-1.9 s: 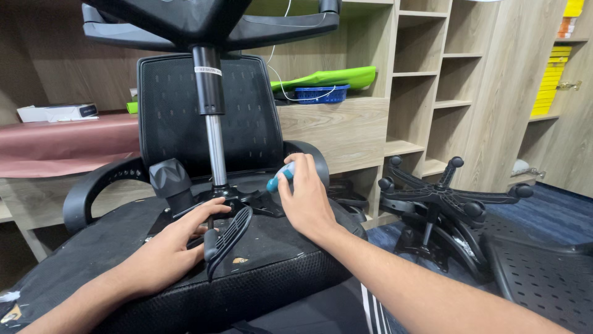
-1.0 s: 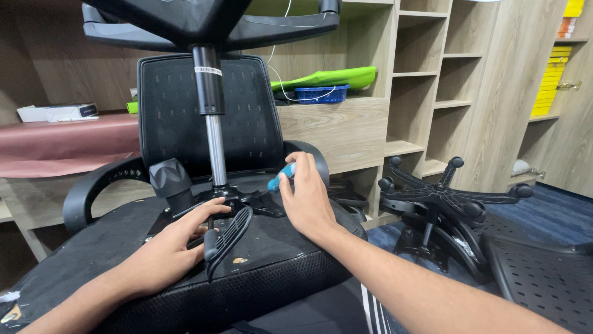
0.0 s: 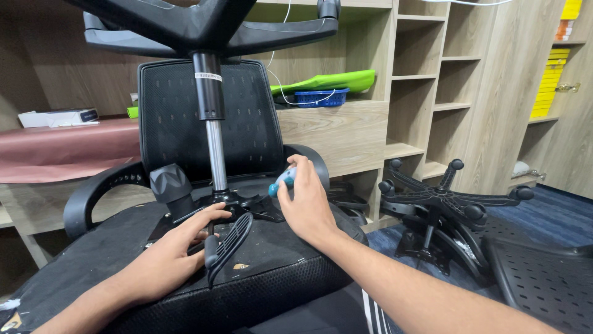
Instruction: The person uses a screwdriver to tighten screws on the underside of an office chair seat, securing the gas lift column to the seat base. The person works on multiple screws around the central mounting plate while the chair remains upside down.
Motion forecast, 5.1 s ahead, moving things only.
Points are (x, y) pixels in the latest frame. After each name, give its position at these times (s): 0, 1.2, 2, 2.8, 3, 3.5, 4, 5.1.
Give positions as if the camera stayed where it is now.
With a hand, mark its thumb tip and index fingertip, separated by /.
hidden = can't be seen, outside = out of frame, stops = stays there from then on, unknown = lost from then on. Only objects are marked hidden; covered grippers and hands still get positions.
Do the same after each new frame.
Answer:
right hand: (282, 183)/(291, 159) (286, 182)/(295, 160) (280, 183)/(292, 165) (277, 180)/(286, 169) (278, 182)/(293, 160) (281, 186)/(289, 175) (279, 179)/(286, 168) (280, 182)/(290, 161)

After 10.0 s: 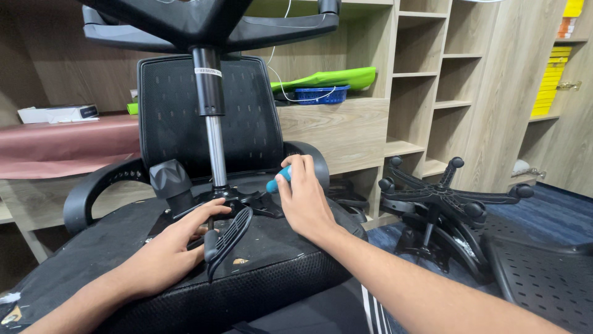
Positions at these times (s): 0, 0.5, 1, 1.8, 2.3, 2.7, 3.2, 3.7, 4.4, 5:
right hand: (278, 177)/(285, 165) (283, 185)/(288, 164) (277, 177)/(289, 162) (277, 176)/(286, 168) (280, 180)/(289, 161) (277, 176)/(285, 168) (287, 184)/(289, 160) (277, 175)/(285, 165) (271, 179)/(280, 167) (281, 178)/(289, 154)

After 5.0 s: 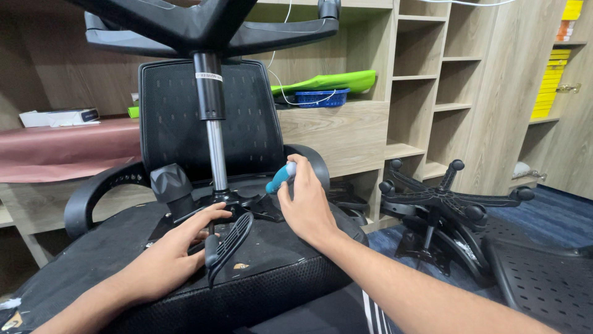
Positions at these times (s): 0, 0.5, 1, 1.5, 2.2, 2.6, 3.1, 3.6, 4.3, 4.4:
right hand: (282, 182)/(290, 157) (273, 182)/(283, 172) (280, 182)/(289, 163) (275, 181)/(283, 170) (274, 181)/(286, 171) (281, 182)/(291, 161) (278, 178)/(287, 176) (284, 184)/(292, 162) (277, 181)/(283, 168) (279, 182)/(288, 165)

